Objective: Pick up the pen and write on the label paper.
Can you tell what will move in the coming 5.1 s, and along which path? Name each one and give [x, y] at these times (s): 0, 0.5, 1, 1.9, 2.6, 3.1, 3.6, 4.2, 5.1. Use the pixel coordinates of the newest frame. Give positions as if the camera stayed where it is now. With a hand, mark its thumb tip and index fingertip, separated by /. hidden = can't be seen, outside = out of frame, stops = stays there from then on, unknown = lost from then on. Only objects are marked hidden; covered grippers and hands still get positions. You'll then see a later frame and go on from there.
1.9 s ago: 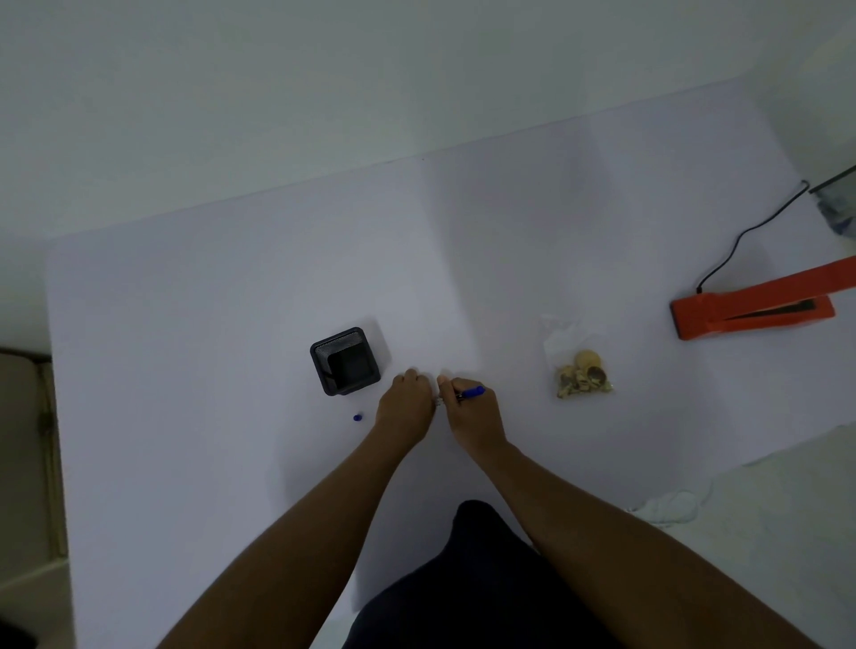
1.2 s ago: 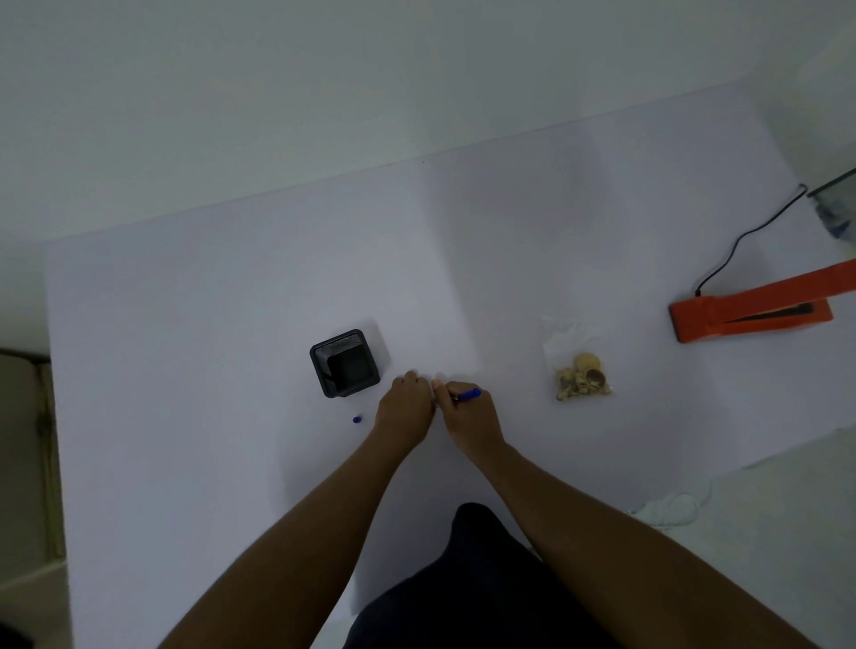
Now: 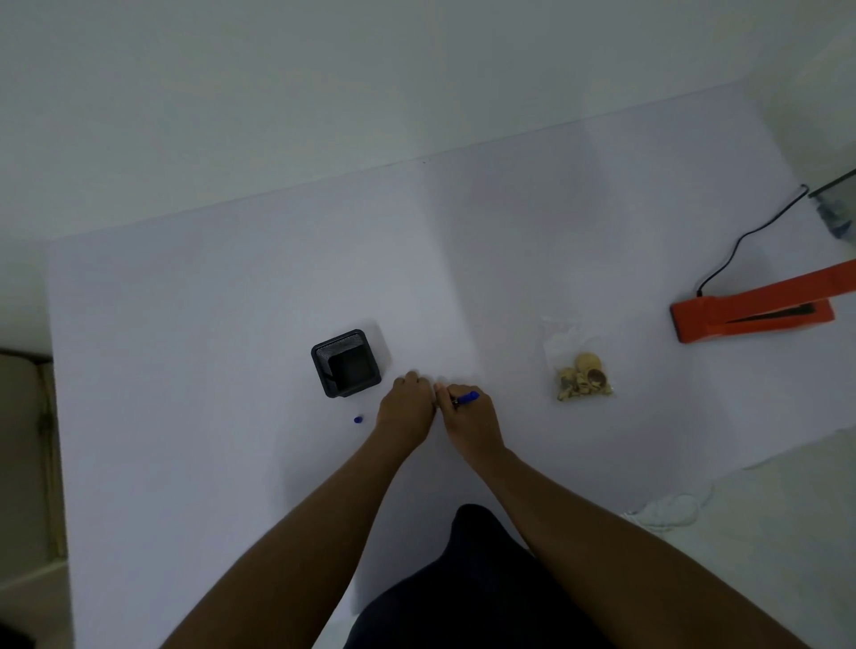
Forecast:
blue marker pen: [460, 400] [462, 401] [462, 402] [456, 417] [443, 379] [429, 369] [402, 361] [333, 368] [286, 255]
small blue pen cap: [358, 419] [358, 419] [358, 419] hidden [372, 393] [378, 380] [347, 376] [308, 362] [264, 240]
black mesh pen holder: [346, 364] [346, 364] [346, 364] [346, 364] [346, 364] [346, 364] [346, 364] [347, 364] [301, 263]
left hand: [424, 401]/[424, 391] [424, 402]/[424, 391] [425, 400]/[424, 390] [375, 436]/[357, 417] [353, 393]/[369, 387] [358, 380]/[378, 375] [325, 366]/[355, 385] [295, 346]/[296, 369] [279, 256]/[287, 258]
right hand: [444, 385]/[447, 415] [444, 385]/[448, 415] [442, 384]/[448, 416] [435, 396]/[442, 414] [413, 351]/[391, 381] [396, 334]/[380, 369] [363, 337]/[350, 371] [376, 354]/[374, 355] [326, 256]/[324, 262]

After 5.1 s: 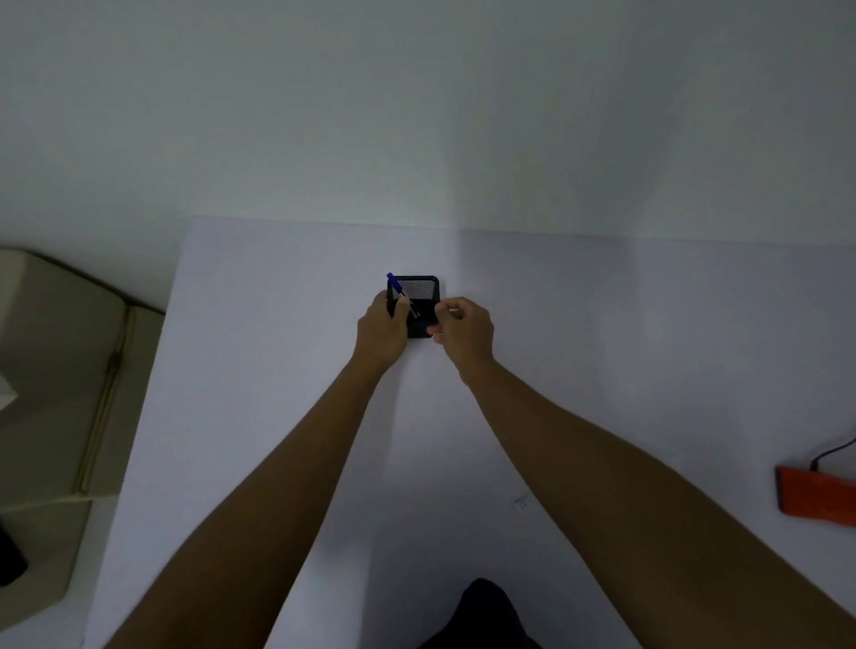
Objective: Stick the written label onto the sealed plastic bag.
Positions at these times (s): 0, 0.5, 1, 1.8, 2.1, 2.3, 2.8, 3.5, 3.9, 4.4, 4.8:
small white label: [522, 502] [522, 502] [522, 502] [564, 513] [588, 521] [638, 525] [732, 514] [722, 492] [696, 486] [693, 475] [692, 473]
left hand: [402, 299]/[405, 300] [445, 340]/[418, 319] [549, 507]/[535, 500] [530, 499]/[530, 513] [542, 500]/[545, 504] [581, 506]/[584, 509] [664, 500]/[675, 485] [675, 479]/[670, 477] [655, 480]/[650, 479] [652, 469]/[652, 472] [651, 468]/[651, 472]
right hand: [442, 309]/[437, 313] [484, 335]/[477, 336] [581, 500]/[570, 491] [567, 519]/[546, 492] [566, 506]/[554, 494] [603, 476]/[580, 515] [683, 501]/[671, 491] [688, 485]/[684, 489] [668, 480]/[666, 488] [664, 470]/[678, 491] [662, 469]/[678, 482]

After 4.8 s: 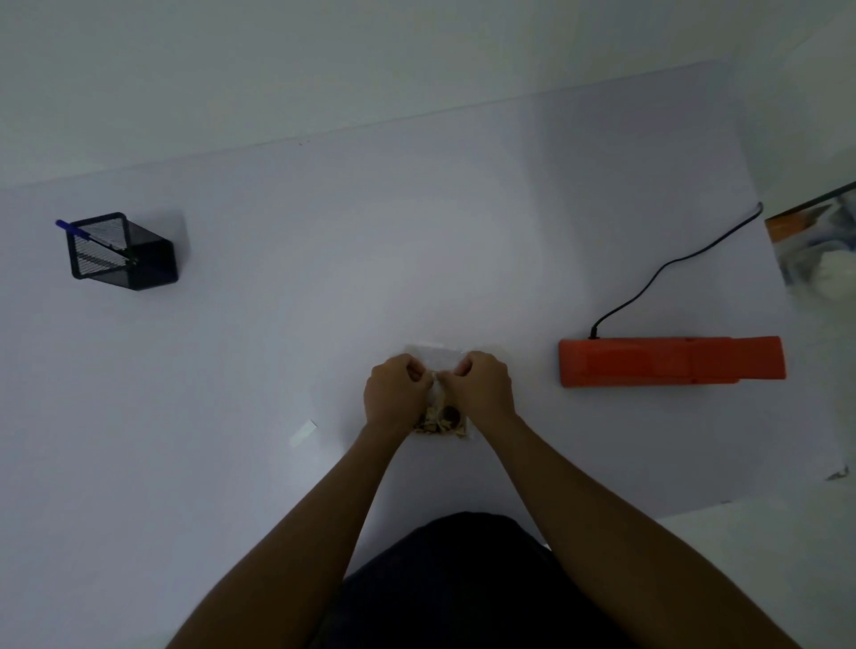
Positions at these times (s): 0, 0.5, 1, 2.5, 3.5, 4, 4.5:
small white label: [435, 373] [437, 374] [439, 375] [382, 298] [334, 234] stops
clear plastic bag of snacks: [439, 405] [439, 405] [437, 403] [386, 324] [340, 258] stops
orange heat sealer: [662, 360] [662, 360] [662, 360] [662, 360] [662, 360] [662, 360] [654, 340]
left hand: [425, 374]/[424, 377] [420, 370]/[412, 376] [426, 366]/[407, 376] [361, 335]/[344, 332] [353, 274]/[362, 287] [594, 366]/[566, 390] [633, 334]/[590, 340]
right hand: [440, 372]/[457, 381] [451, 375]/[471, 371] [452, 374]/[471, 371] [422, 336]/[423, 321] [435, 301]/[425, 303] [664, 420]/[638, 426] [744, 354]/[714, 353]

